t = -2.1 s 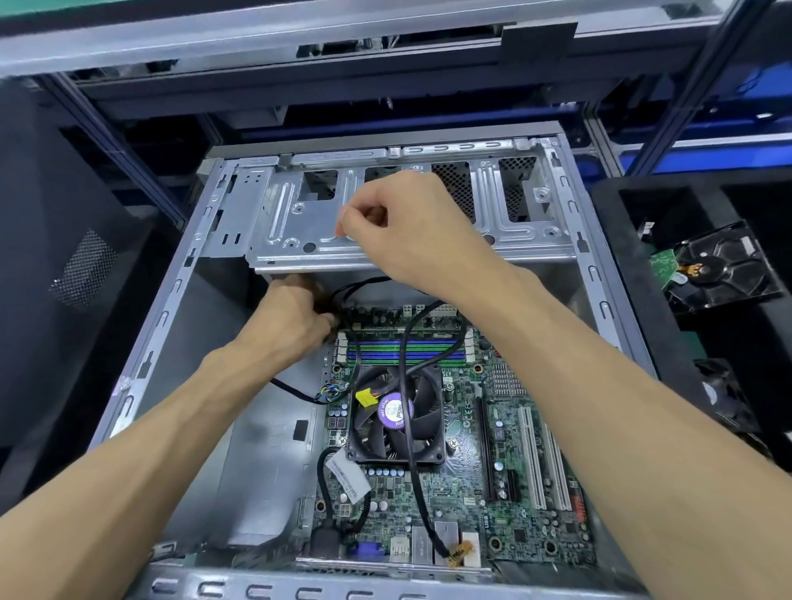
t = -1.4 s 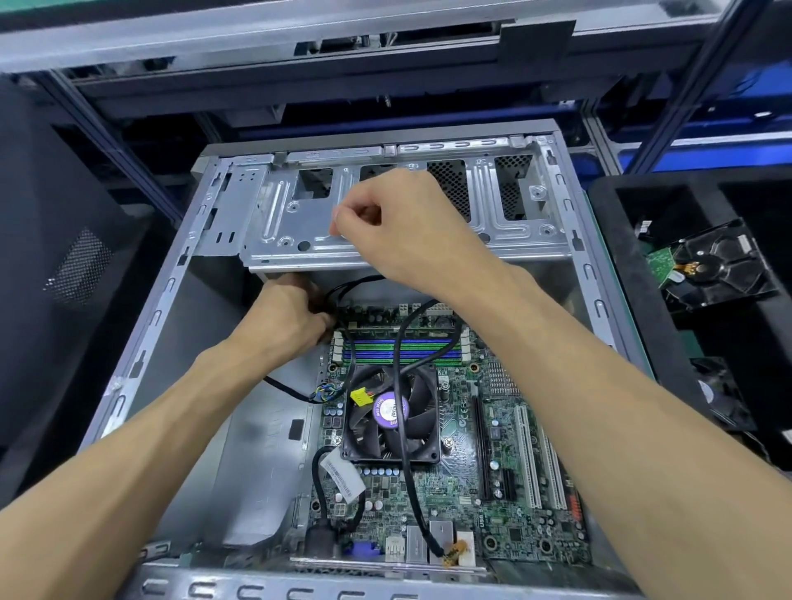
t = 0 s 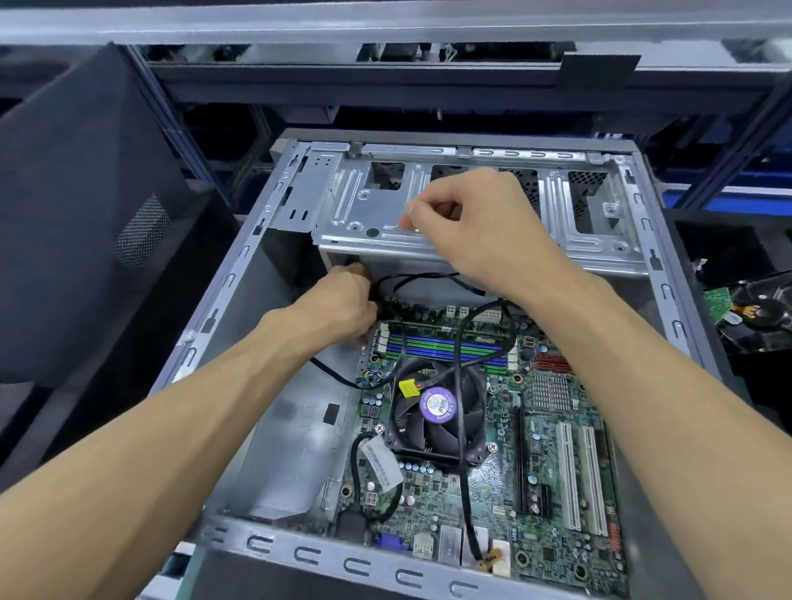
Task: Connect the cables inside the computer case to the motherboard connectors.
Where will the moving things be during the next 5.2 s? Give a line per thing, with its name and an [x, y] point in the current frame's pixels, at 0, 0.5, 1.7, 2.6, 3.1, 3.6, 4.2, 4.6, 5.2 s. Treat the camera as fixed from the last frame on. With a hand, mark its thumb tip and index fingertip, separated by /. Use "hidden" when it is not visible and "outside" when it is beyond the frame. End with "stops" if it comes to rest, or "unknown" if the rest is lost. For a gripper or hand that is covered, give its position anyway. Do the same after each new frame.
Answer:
black cable with orange connector: [458, 377] [458, 377] [458, 377] [463, 420] [474, 396] [471, 371] [470, 375] [478, 375] [481, 374]
left hand: [371, 295]/[357, 289] [375, 294]/[361, 294] [376, 308]/[361, 310] [378, 362]/[372, 370] [354, 324]/[355, 314] [375, 307]/[362, 307] [367, 305]/[359, 309] [370, 302]/[362, 300] [367, 298]/[359, 298]
right hand: [416, 202]/[406, 233] [416, 206]/[406, 235] [418, 206]/[418, 235] [426, 357]/[486, 388] [460, 304]/[514, 358] [432, 268]/[466, 313] [441, 270]/[468, 320] [450, 270]/[473, 321] [452, 269]/[473, 320]

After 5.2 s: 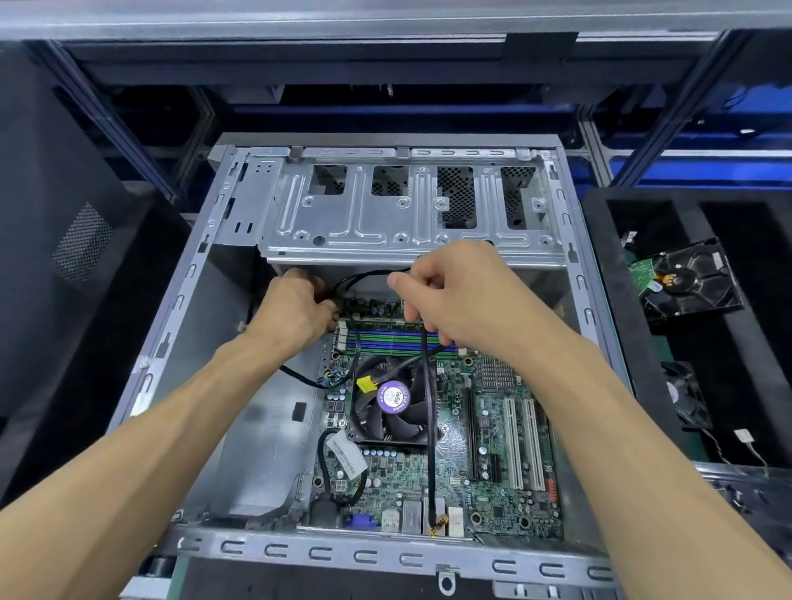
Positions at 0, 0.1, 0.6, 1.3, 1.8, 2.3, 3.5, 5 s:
black cable with orange connector: [427, 370] [428, 370] [427, 371] [427, 371] [429, 372] [386, 340] [470, 417] [459, 405]
black cable with black connector and white tag: hidden hidden hidden hidden hidden hidden [457, 294] [416, 339]
thin black ribbon cable: [363, 275] [362, 275] [360, 276] [363, 283] [371, 282] [371, 282] [380, 280] [397, 293]
left hand: [324, 298]/[317, 298] [325, 298]/[318, 298] [323, 302]/[319, 294] [334, 304]/[319, 314] [348, 312]/[334, 337] [408, 304]/[404, 335] [367, 288]/[357, 311] [395, 309]/[414, 302]
right hand: [396, 274]/[419, 319] [395, 274]/[418, 319] [392, 276]/[414, 321] [391, 275]/[415, 321] [429, 221]/[437, 285] [472, 232]/[484, 302] [466, 398]/[491, 425] [410, 318]/[417, 358]

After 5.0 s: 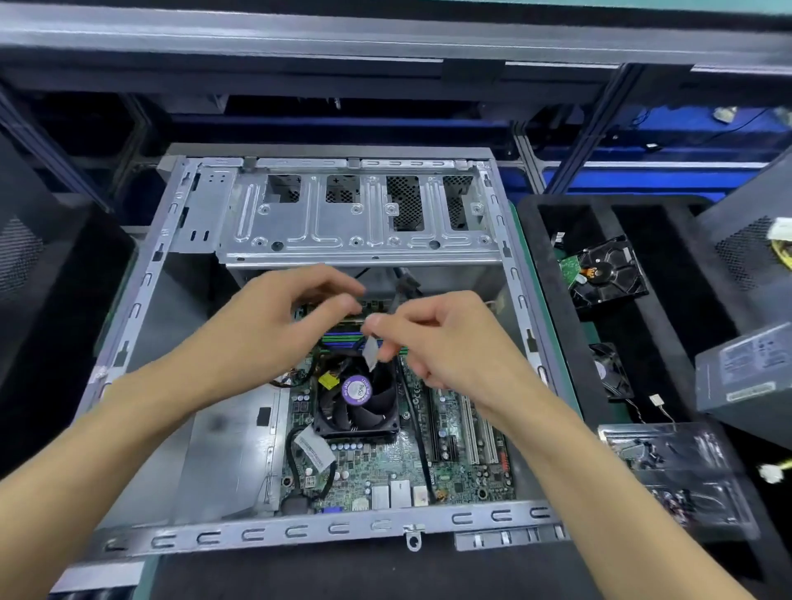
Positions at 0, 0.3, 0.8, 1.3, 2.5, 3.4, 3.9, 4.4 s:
black cable with black connector and white tag: [375, 332] [387, 303] [362, 296] [389, 284] [403, 308] [458, 302] [462, 288] [463, 290]
left hand: [354, 305]/[371, 298] [389, 286]/[406, 280] [365, 284]/[397, 269] [412, 308]/[415, 272] [440, 322]/[440, 315] [466, 308]/[453, 306] [462, 295]/[455, 296] [468, 298]/[472, 304]
right hand: [368, 313]/[377, 349] [354, 320]/[369, 353] [390, 307]/[394, 298] [417, 281]/[428, 306] [522, 247]/[503, 277] [504, 273]/[517, 250] stops

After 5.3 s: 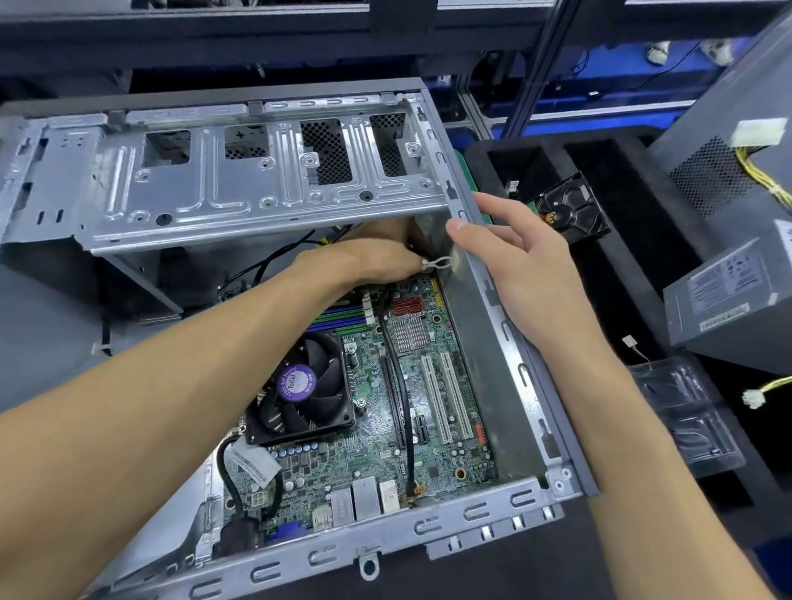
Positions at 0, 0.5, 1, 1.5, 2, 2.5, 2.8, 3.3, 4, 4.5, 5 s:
black cable with yellow connector: [343, 231] [343, 231] [343, 231] [343, 231] [343, 231] [343, 231] [343, 231] [447, 249] [389, 261] [388, 251] [395, 254]
black cable with black connector and white tag: [413, 245] [412, 240] [415, 256] [417, 258] [404, 274] [409, 255] [407, 271] hidden hidden hidden hidden
left hand: [415, 262]/[422, 255] [434, 257]/[434, 252] [425, 263]/[434, 257] [435, 262]/[436, 257] [441, 243]/[422, 258] [415, 257]/[425, 259] [404, 274]/[417, 249] [471, 303]/[454, 311] [394, 239]/[406, 252] [404, 237]/[427, 241] [432, 284]/[424, 279]
right hand: [450, 218]/[461, 186] [450, 217]/[461, 187] [450, 218]/[459, 189] [450, 218]/[462, 189] [450, 220]/[459, 192] [450, 217]/[462, 185] [449, 215]/[467, 187] [449, 216]/[471, 188] [411, 282]/[407, 253] [430, 240]/[428, 236] [473, 243]/[474, 228]

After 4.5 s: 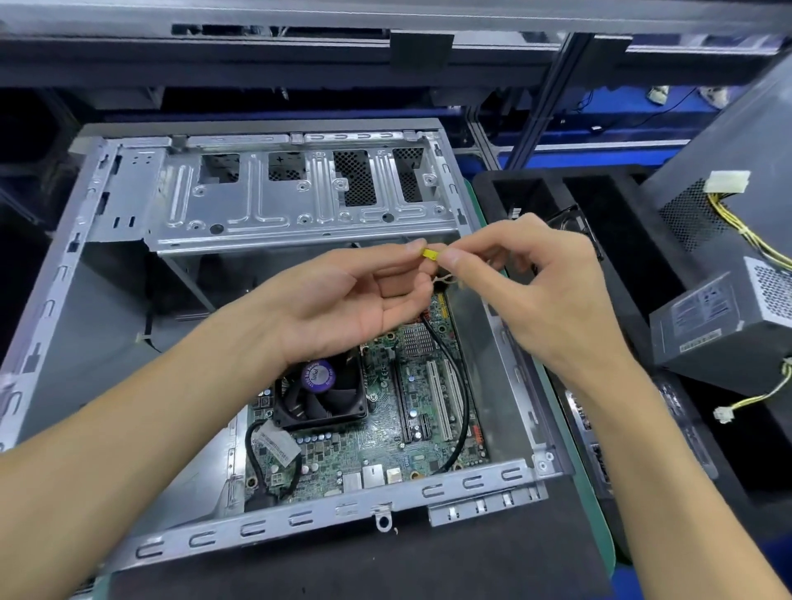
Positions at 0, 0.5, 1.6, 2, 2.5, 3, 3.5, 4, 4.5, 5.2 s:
black cable with yellow connector: [422, 265] [415, 268] [448, 247] stops
left hand: [423, 255]/[442, 259] [442, 296]/[435, 292] [456, 294]/[444, 299] [457, 293]/[446, 296] [458, 297]/[442, 298] [456, 300]/[450, 300] [452, 299]/[431, 294] [420, 292]/[437, 286] [421, 309]/[418, 338] [453, 301]/[450, 293]
right hand: [445, 259]/[443, 255] [479, 263]/[480, 251] [483, 259]/[492, 252] stops

